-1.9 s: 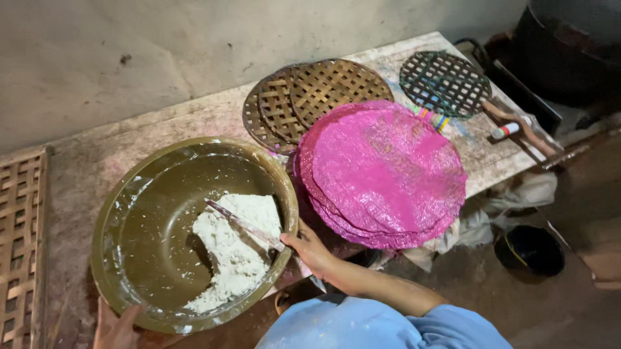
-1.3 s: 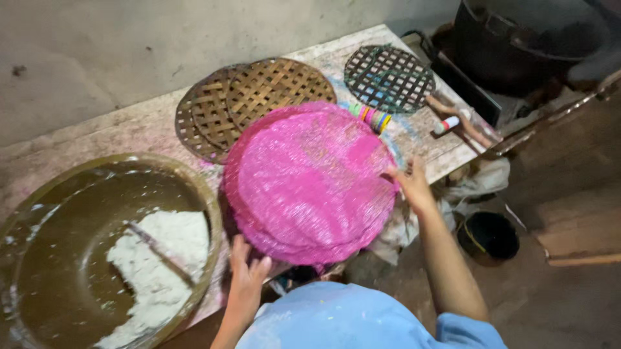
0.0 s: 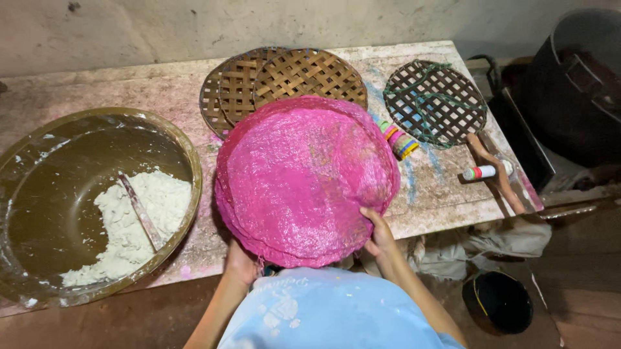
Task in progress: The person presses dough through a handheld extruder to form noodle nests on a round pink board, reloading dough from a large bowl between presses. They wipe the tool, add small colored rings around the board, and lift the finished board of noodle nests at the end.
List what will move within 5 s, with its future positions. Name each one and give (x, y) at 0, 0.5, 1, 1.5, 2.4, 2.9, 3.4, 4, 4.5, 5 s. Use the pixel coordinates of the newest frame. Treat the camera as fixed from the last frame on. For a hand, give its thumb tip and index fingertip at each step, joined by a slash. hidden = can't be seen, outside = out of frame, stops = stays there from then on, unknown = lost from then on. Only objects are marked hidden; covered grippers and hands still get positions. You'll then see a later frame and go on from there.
stack of round pink mesh mats: (307, 181) (407, 123) (502, 139) (349, 155) (314, 189) (318, 189) (312, 190) (317, 190) (334, 192) (332, 194)
left hand: (242, 219)/(265, 214) (274, 196)/(240, 190) (253, 126)/(231, 143) (233, 142)/(256, 133) (250, 199)/(235, 175) (256, 201)/(238, 179) (257, 202)/(234, 179) (255, 203)/(239, 178) (262, 197)/(250, 174) (254, 210)/(244, 185)
right hand: (360, 202)/(350, 194) (453, 191)/(451, 184) (523, 239)/(522, 211) (408, 209)/(398, 197) (379, 222)/(383, 207) (377, 220)/(380, 215) (367, 212)/(375, 198) (381, 213)/(382, 200) (394, 219)/(389, 214) (373, 231)/(385, 212)

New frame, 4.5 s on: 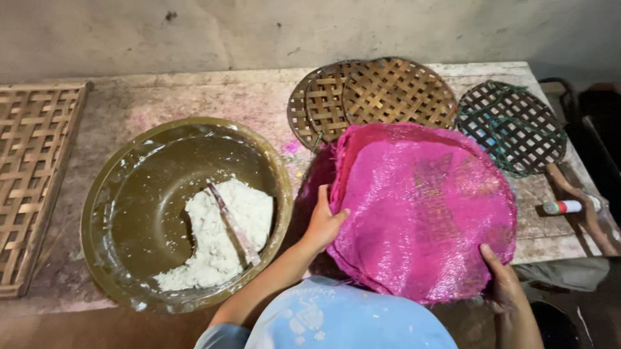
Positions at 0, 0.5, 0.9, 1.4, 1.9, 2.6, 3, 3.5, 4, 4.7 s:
stack of round pink mesh mats: (422, 211) (433, 217) (433, 212) (307, 61) (85, 92) (125, 112) stops
round dark red mesh mat: hidden hidden hidden (350, 223) (357, 211) (386, 204) (397, 195) (269, 135) (99, 55) (160, 95)
left hand: (347, 210)/(335, 186) (348, 225)/(337, 199) (337, 217)/(318, 187) (188, 90)/(210, 94) (38, 131)/(45, 133) (51, 195)/(44, 182) (223, 264)/(220, 241) (269, 236)/(268, 207) (186, 242)/(177, 225) (295, 271)/(314, 261)
right hand: (485, 245)/(472, 237) (470, 258)/(478, 237) (507, 252)/(493, 240) (385, 79)/(378, 72) (400, 190)/(445, 149) (436, 191)/(450, 177) (454, 182)/(460, 180) unknown

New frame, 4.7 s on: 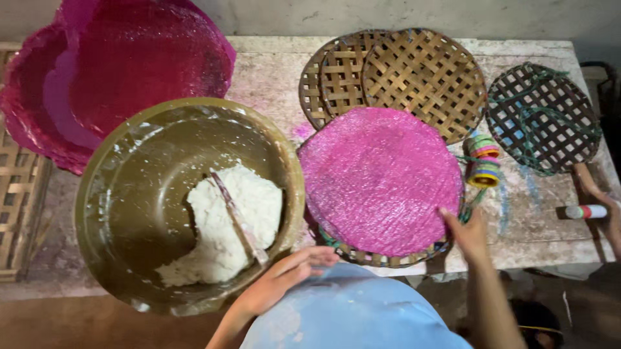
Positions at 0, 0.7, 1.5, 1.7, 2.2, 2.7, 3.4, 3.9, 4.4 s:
round woven tray with pink mesh liner and green strings: (380, 184) (394, 165) (457, 115) (498, 103) (476, 134) (514, 119) (395, 184) stops
left hand: (303, 273)/(322, 260) (344, 207)/(332, 185) (377, 220)/(373, 195) (334, 188)/(332, 185) (325, 212)/(327, 202) (314, 222)/(315, 207) (340, 214)/(313, 187) (344, 205)/(323, 187) (340, 197)/(330, 189)
right hand: (441, 205)/(457, 197) (464, 207)/(458, 191) (522, 187)/(528, 159) (550, 185)/(560, 155) (525, 214)/(528, 187) (537, 208)/(546, 183) (454, 231)/(450, 217) (462, 221)/(480, 215) (437, 193)/(454, 176)

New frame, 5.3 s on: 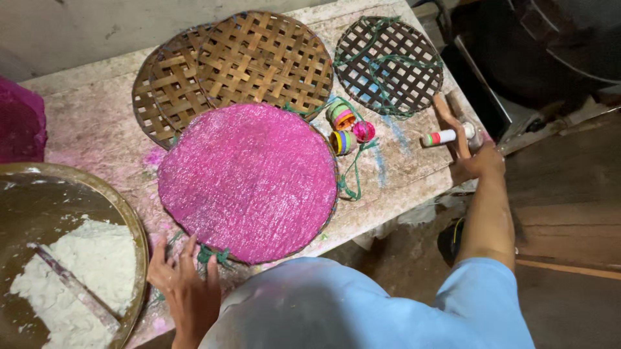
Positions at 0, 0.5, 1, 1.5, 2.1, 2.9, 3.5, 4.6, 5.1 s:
wooden handheld dough extruder: (459, 134) (295, 149) (250, 207) (252, 210) (229, 210) (263, 195) (257, 179) (205, 186) (213, 170)
left hand: (214, 258)/(193, 236) (288, 213)/(264, 174) (181, 229)/(205, 160) (173, 181)/(183, 185) (151, 181)/(171, 186) (228, 184)/(257, 186) (182, 193)/(205, 172) (98, 178)/(126, 180) (164, 159)/(217, 160)
right hand: (453, 155)/(489, 135) (342, 186)/(354, 143) (320, 216)/(308, 244) (308, 201)/(327, 230) (282, 206)/(306, 224) (307, 194)/(316, 208) (300, 186)/(313, 209) (252, 167)/(272, 175) (251, 161)/(265, 169)

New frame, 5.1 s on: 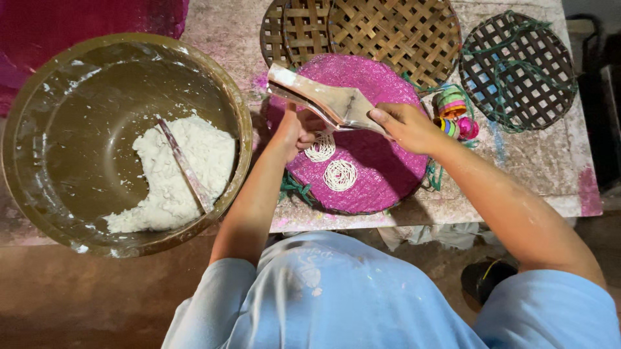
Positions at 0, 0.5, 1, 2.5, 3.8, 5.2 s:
thin wooden spatula: (184, 166) (184, 166) (184, 166) (216, 136) (265, 138) (234, 124)
wooden handheld dough extruder: (338, 107) (351, 87) (186, 231) (57, 177) (68, 152) (59, 137)
left hand: (291, 83)/(330, 103) (310, 148)/(300, 109) (203, 247)/(212, 216) (86, 181)/(63, 158) (90, 165)/(62, 137) (82, 169)/(87, 153)
right hand: (371, 112)/(374, 127) (381, 111)/(374, 112) (257, 231)/(248, 175) (221, 138)/(230, 139) (169, 137)/(167, 98) (236, 131)/(239, 122)

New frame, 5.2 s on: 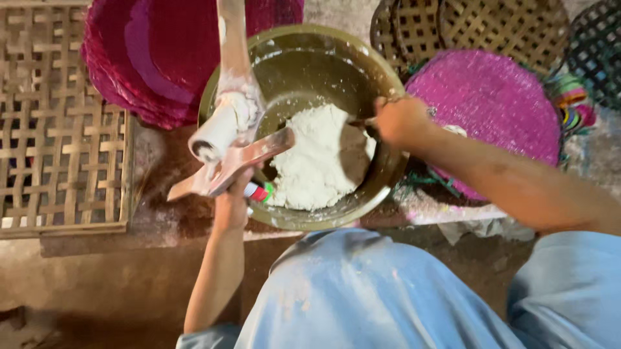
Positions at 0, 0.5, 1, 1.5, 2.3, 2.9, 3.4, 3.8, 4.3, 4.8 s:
thin wooden spatula: (361, 122) (300, 151) (335, 208) (358, 128) (401, 111) (375, 120) (348, 89) (336, 124) (329, 152) (395, 154)
wooden handheld dough extruder: (231, 141) (251, 114) (247, 116) (313, 134) (267, 104) (295, 126) (277, 96) (267, 90) (233, 57) (465, 172)
left hand: (250, 169)/(250, 155) (266, 142)/(268, 132) (267, 132)/(257, 121) (319, 155)/(321, 115) (289, 124)/(273, 88) (307, 149)/(299, 100) (291, 112)/(280, 82) (286, 104)/(276, 64) (260, 102)/(258, 87) (452, 203)/(455, 171)
right hand: (373, 129)/(372, 120) (341, 163)/(313, 147) (365, 213)/(344, 205) (391, 141)/(377, 132) (422, 138)/(402, 120) (397, 139)/(383, 122) (376, 129)/(369, 102) (349, 155)/(337, 128) (336, 158)/(324, 120) (588, 177)/(583, 130)

